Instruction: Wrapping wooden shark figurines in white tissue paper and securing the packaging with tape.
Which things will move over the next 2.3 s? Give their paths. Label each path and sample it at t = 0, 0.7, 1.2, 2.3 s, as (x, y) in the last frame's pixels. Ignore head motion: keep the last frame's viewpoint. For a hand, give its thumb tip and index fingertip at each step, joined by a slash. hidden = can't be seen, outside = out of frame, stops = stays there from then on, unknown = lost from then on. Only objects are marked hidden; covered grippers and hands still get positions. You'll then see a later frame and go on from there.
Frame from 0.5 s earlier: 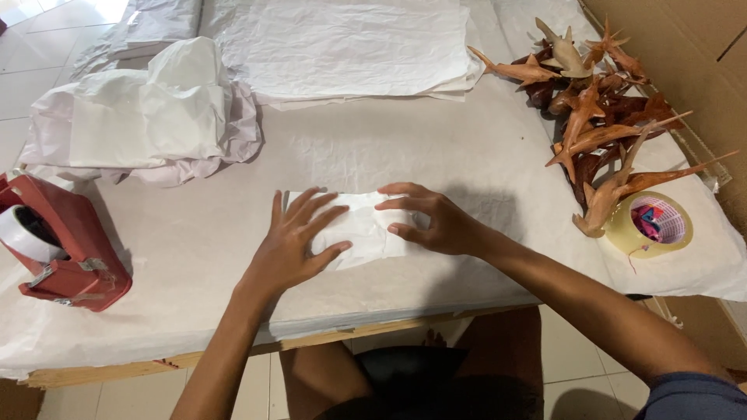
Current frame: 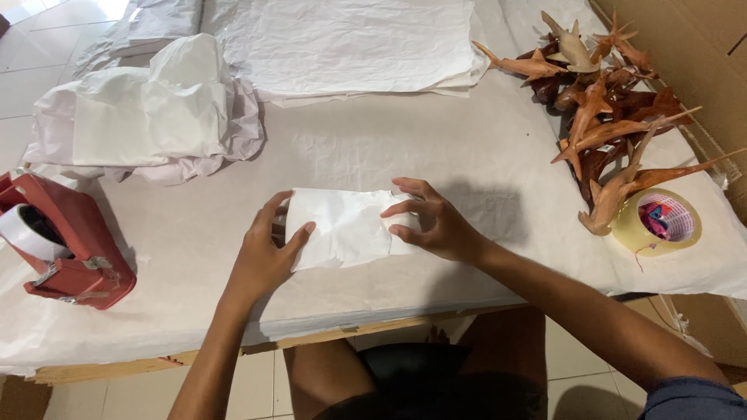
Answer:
left hand: (313, 226)/(291, 195) (314, 233)/(296, 212) (314, 236)/(296, 214) (322, 246)/(309, 225)
right hand: (392, 235)/(387, 221) (402, 233)/(394, 216) (402, 229)/(397, 220) (404, 215)/(397, 198)

